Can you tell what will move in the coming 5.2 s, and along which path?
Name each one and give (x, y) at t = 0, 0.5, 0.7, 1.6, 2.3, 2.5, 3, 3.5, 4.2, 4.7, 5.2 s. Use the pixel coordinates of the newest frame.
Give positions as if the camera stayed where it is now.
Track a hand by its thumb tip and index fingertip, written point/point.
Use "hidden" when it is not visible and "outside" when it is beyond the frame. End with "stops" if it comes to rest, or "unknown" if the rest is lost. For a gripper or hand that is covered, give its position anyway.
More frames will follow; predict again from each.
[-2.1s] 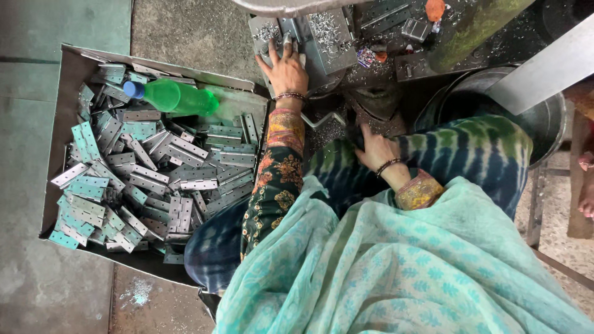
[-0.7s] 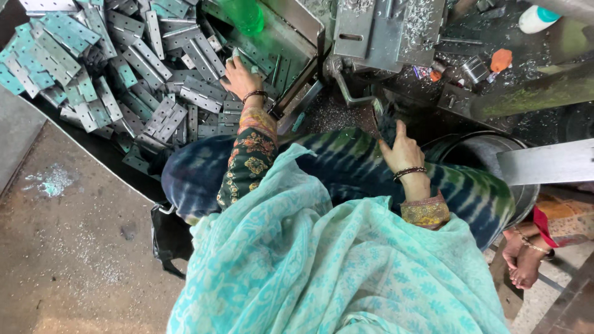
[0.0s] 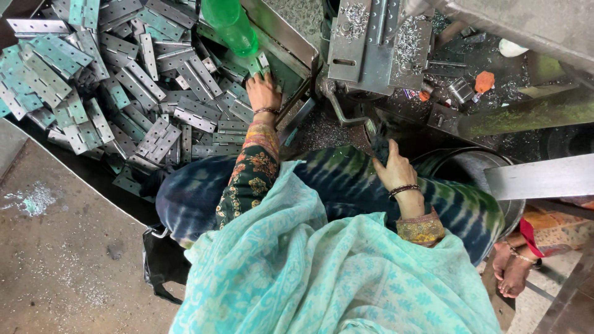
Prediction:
steel butt hinge: (252, 67) (286, 56) (363, 60) (385, 53) (389, 48) (386, 37) (387, 32) (390, 27) (380, 103) (396, 84) (383, 69)
left hand: (278, 87)/(266, 73) (272, 67)/(264, 61) (335, 90)/(347, 68) (371, 84)/(374, 73) (360, 70)/(368, 56) (357, 64)/(364, 52) (361, 51)/(365, 44) (366, 45)/(367, 36) (361, 110)/(364, 100) (359, 72)/(358, 52) (364, 94)/(364, 77)
right hand: (374, 161)/(393, 139) (371, 161)/(389, 142) (372, 163)/(390, 139) (367, 166)/(387, 144) (368, 168)/(388, 150) (371, 167)/(389, 147) (370, 170)/(388, 148) (369, 166)/(387, 148) (375, 160)/(394, 142) (399, 97)/(409, 84) (376, 141)/(388, 121)

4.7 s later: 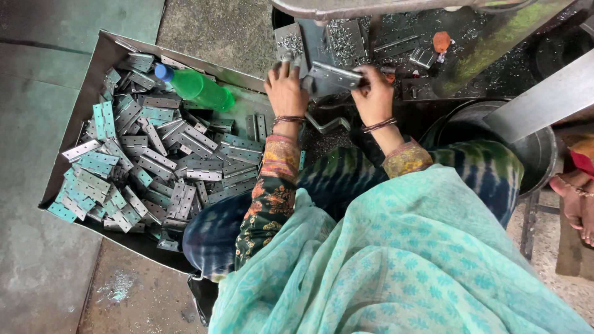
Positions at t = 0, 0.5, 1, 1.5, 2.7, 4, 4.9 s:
steel butt hinge: (333, 80) (322, 70) (322, 60) (323, 49) (322, 44) (304, 33) (304, 33)
left hand: (309, 82)/(302, 67) (326, 97)/(321, 83) (322, 88)/(319, 80) (324, 78)/(320, 74) (318, 80)/(320, 75) (253, 133)/(250, 127) (232, 129)/(233, 117)
right hand: (351, 88)/(355, 73) (348, 133)/(350, 112) (362, 162)/(372, 136) (363, 161)/(374, 136) (363, 161)/(375, 137) (359, 150)/(370, 125) (362, 148)/(373, 121)

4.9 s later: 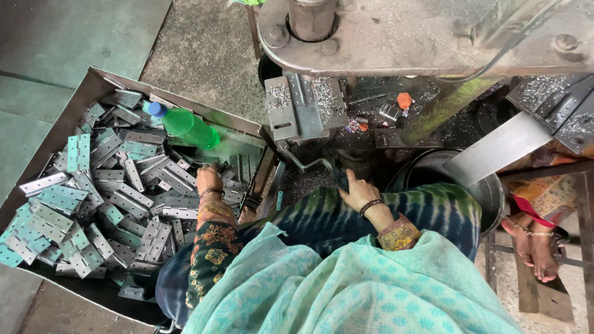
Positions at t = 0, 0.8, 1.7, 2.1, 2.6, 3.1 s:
steel butt hinge: (212, 168) (308, 127) (305, 119) (304, 108) (306, 98) (303, 87)
left hand: (216, 171)/(218, 159) (298, 133)/(294, 119) (305, 138)/(303, 128) (304, 126)/(302, 119) (298, 120)/(301, 110) (301, 107)/(300, 102)
right hand: (341, 192)/(350, 168) (338, 196)/(347, 171) (339, 203)/(348, 180) stops

